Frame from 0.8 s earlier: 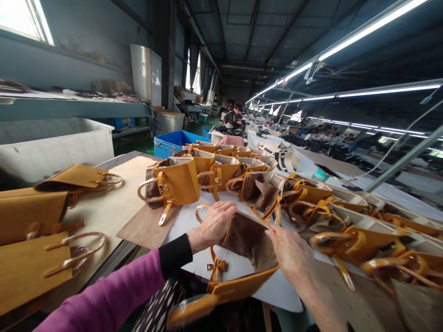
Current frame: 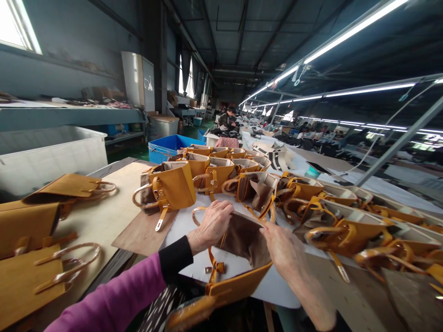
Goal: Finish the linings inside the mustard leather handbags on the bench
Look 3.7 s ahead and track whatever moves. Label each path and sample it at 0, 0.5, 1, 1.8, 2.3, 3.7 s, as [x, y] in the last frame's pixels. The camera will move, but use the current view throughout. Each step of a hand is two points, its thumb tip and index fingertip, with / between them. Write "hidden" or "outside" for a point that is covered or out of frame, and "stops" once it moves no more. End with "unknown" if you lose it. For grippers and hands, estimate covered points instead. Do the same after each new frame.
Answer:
left hand: [229, 214]/[232, 218] [234, 222]/[231, 225] [231, 236]/[231, 238] [232, 215]/[234, 220] [230, 214]/[232, 218] [220, 218]/[222, 213]

